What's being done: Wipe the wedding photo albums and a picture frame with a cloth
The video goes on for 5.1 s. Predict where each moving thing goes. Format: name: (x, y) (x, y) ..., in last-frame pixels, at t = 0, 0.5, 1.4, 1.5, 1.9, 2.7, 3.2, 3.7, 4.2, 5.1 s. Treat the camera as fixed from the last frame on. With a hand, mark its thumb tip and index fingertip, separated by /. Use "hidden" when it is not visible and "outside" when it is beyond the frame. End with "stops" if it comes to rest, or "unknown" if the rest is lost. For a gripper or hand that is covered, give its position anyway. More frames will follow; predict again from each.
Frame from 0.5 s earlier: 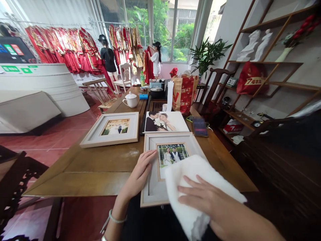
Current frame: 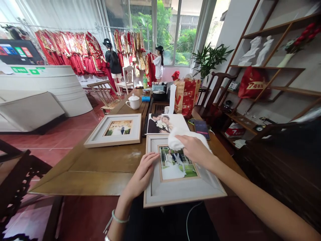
white cleaning cloth: (187, 141) (180, 145) (195, 173) (207, 171) (188, 155) (204, 150) (189, 191) (196, 145) (209, 188) (170, 197)
right hand: (186, 148)/(172, 140) (184, 155)/(169, 154) (209, 186)/(180, 182) (218, 183)/(190, 179) (188, 169)/(169, 158) (203, 162)/(184, 151) (205, 212)/(170, 204) (196, 156)/(178, 146) (226, 206)/(191, 200) (171, 219)/(157, 215)

